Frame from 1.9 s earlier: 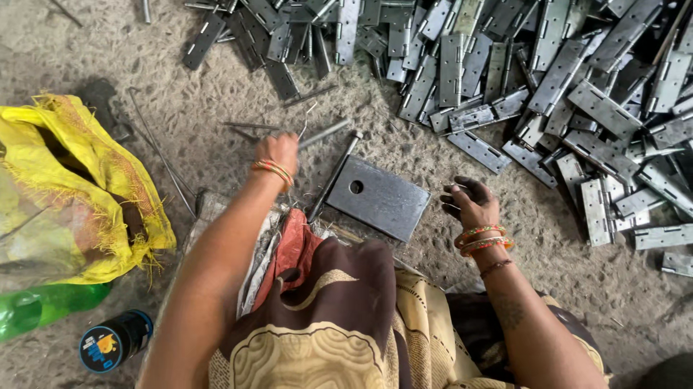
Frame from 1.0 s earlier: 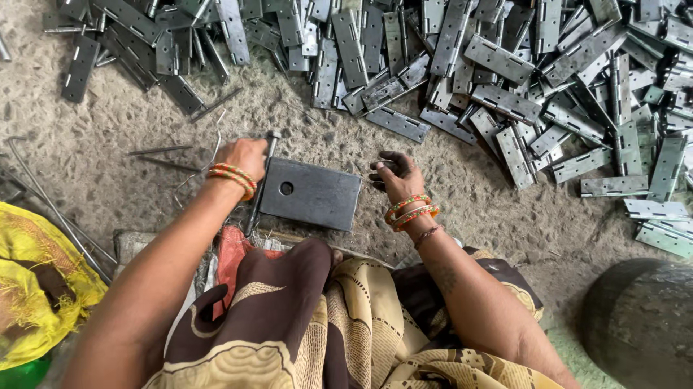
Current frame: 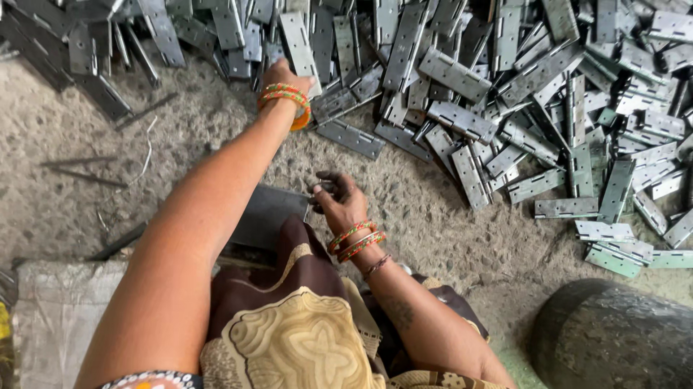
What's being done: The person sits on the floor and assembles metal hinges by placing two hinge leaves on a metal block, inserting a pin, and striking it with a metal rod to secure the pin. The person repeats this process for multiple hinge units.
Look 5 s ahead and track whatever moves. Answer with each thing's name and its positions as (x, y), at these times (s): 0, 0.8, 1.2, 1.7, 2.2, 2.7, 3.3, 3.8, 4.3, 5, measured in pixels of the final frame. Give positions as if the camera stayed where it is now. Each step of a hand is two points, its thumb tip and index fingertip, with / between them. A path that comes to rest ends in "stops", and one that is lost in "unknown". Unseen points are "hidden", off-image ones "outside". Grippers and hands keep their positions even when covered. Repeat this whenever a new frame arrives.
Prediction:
steel butt hinge: (300, 52) (231, 171) (274, 211) (295, 222) (283, 224) (273, 225) (287, 226) stops
steel butt hinge: (350, 137) (350, 137) (350, 137) (350, 137) (350, 137) (350, 137) (350, 137) (349, 140) (344, 151) (262, 228)
left hand: (312, 78)/(294, 68) (239, 187)/(223, 178) (261, 228)/(257, 216) (287, 221)/(294, 211) (277, 206)/(282, 204) (265, 228)/(260, 215) (252, 234)/(248, 219) (244, 235)/(241, 221) (248, 231)/(246, 219) (242, 235)/(252, 200)
right hand: (316, 188)/(319, 175) (290, 226)/(292, 213) (281, 215)/(286, 214) (312, 208)/(309, 197) (297, 214)/(307, 213) (287, 220)/(289, 206) (364, 158)/(372, 138) (365, 164)/(377, 140) (348, 161)/(352, 162) (272, 198)/(277, 210)

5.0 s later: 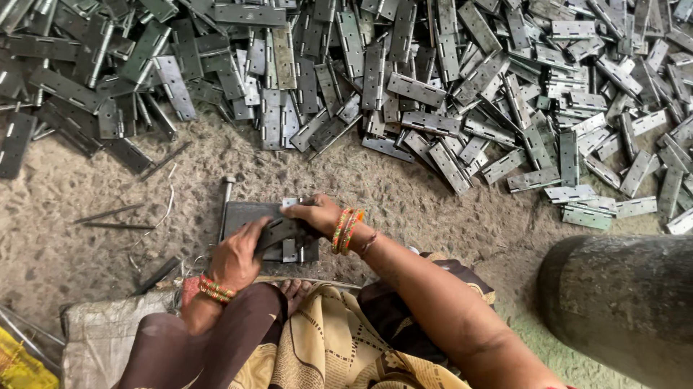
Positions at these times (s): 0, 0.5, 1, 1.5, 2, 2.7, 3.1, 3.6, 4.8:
steel butt hinge: (279, 232) (222, 168) (237, 201) (240, 196) (254, 215) (288, 212) (281, 217) (283, 220) (294, 225)
steel butt hinge: (388, 149) (388, 149) (388, 149) (388, 149) (388, 149) (388, 149) (388, 149) (388, 149) (373, 152)
left hand: (259, 247)/(266, 213) (228, 195)/(211, 183) (237, 223)/(223, 214) (238, 218)/(224, 213) (257, 238)/(240, 225) (274, 232)/(272, 236) (263, 235)/(270, 233) (275, 243)/(267, 230) (260, 267)/(257, 245)
right hand: (283, 208)/(288, 220) (302, 196)/(300, 201) (304, 201)/(301, 201) (298, 211)/(295, 207) (287, 221)/(290, 217) (286, 218)/(288, 213) (287, 221)/(291, 216) (300, 206)/(312, 187) (376, 166)/(378, 144)

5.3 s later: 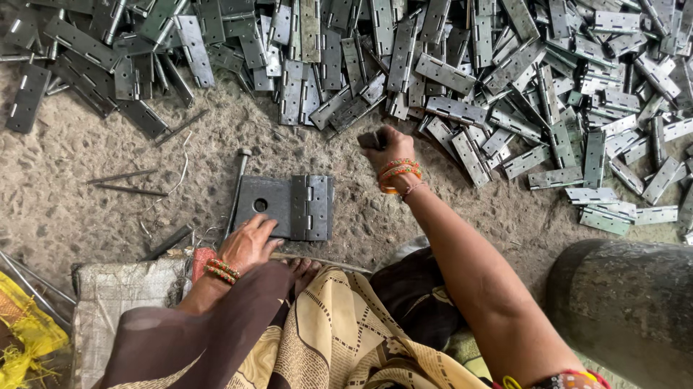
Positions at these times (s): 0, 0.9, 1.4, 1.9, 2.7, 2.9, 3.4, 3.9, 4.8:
steel butt hinge: (374, 140) (217, 140) (229, 149) (238, 154) (329, 189) (327, 183) (322, 178) (311, 198) (290, 194)
steel butt hinge: (350, 112) (350, 112) (350, 112) (350, 112) (350, 112) (350, 112) (350, 112) (350, 112) (369, 108)
left hand: (280, 241)/(274, 219) (229, 174)/(215, 161) (239, 179)/(219, 167) (245, 179)/(229, 170) (326, 214)/(304, 201) (313, 203)/(304, 195) (309, 185)/(298, 179) (296, 218)/(286, 213) (272, 231)/(265, 217)
right hand: (364, 151)/(377, 133) (319, 179)/(320, 169) (315, 178)/(316, 165) (327, 176)/(323, 163) (327, 177)/(328, 179) (322, 187)/(325, 181) (327, 185)/(322, 177) (333, 198)/(340, 182) (368, 112)/(371, 120)

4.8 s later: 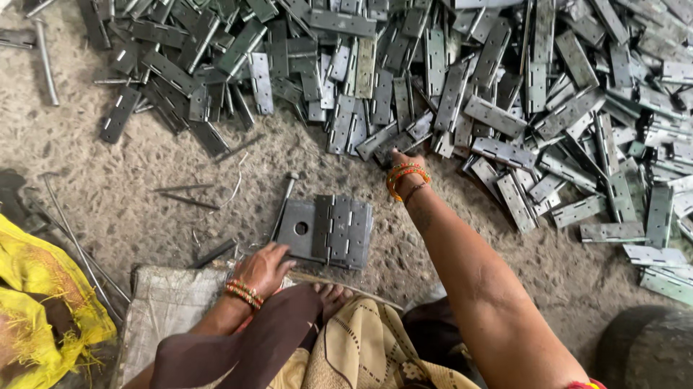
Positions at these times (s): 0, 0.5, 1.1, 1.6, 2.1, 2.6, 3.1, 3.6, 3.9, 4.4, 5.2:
steel butt hinge: (394, 148) (387, 181) (293, 213) (259, 174) (247, 180) (237, 148) (255, 175) (278, 194) (313, 223) (311, 217) (259, 192)
left hand: (291, 262)/(286, 248) (294, 255)/(287, 245) (319, 206)/(321, 211) (280, 188)/(262, 170) (267, 186)/(252, 168) (257, 177)/(244, 166) (269, 196)/(258, 184) (284, 210)/(271, 193) (320, 226)/(304, 212) (301, 208)/(296, 204) (262, 203)/(253, 194)
right hand: (393, 151)/(396, 158) (395, 165)/(389, 168) (320, 217)/(316, 207) (342, 227)/(342, 214) (315, 232)/(317, 208) (314, 244)/(311, 206) (311, 255)/(313, 199) (302, 219)/(326, 193) (322, 200)/(326, 198) (325, 201)/(322, 193) (341, 196)/(355, 183)

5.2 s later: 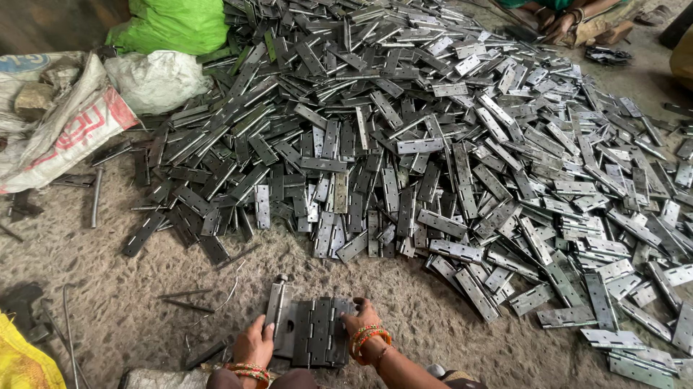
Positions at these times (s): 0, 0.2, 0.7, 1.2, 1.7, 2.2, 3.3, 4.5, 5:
steel butt hinge: hidden hidden hidden (334, 326) (337, 326) (347, 330) (338, 315) (327, 315) (326, 316)
steel butt hinge: (330, 333) (330, 333) (330, 333) (326, 320) (336, 325) (342, 333) (332, 321) (327, 319) (325, 319)
steel butt hinge: (312, 333) (312, 333) (312, 333) (323, 317) (335, 323) (340, 331) (332, 321) (327, 319) (325, 320)
steel butt hinge: (275, 310) (284, 308) (287, 315) (323, 311) (335, 318) (345, 324) (338, 315) (327, 315) (326, 316)
left hand: (271, 326)/(263, 318) (276, 320)/(267, 313) (285, 331)/(276, 330) (329, 342)/(316, 324) (325, 352)/(316, 329) (336, 350)/(324, 329) (321, 331)/(318, 303) (315, 331)/(309, 296) (311, 335)/(307, 299)
right hand: (345, 317)/(358, 305) (336, 305)/(338, 306) (330, 317)/(337, 311) (331, 308)/(355, 313) (325, 332)/(351, 322) (339, 329)/(363, 327) (324, 333)/(331, 298) (311, 338)/(313, 305) (311, 336)/(313, 306)

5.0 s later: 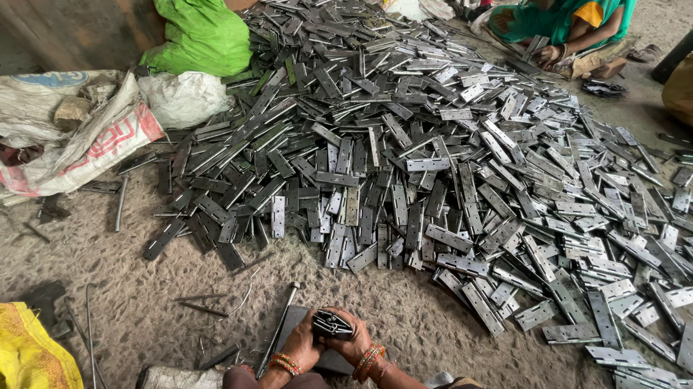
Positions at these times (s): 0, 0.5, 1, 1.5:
left hand: (318, 345)/(314, 309) (317, 345)/(314, 311) (313, 347)/(312, 308) (268, 347)/(251, 320)

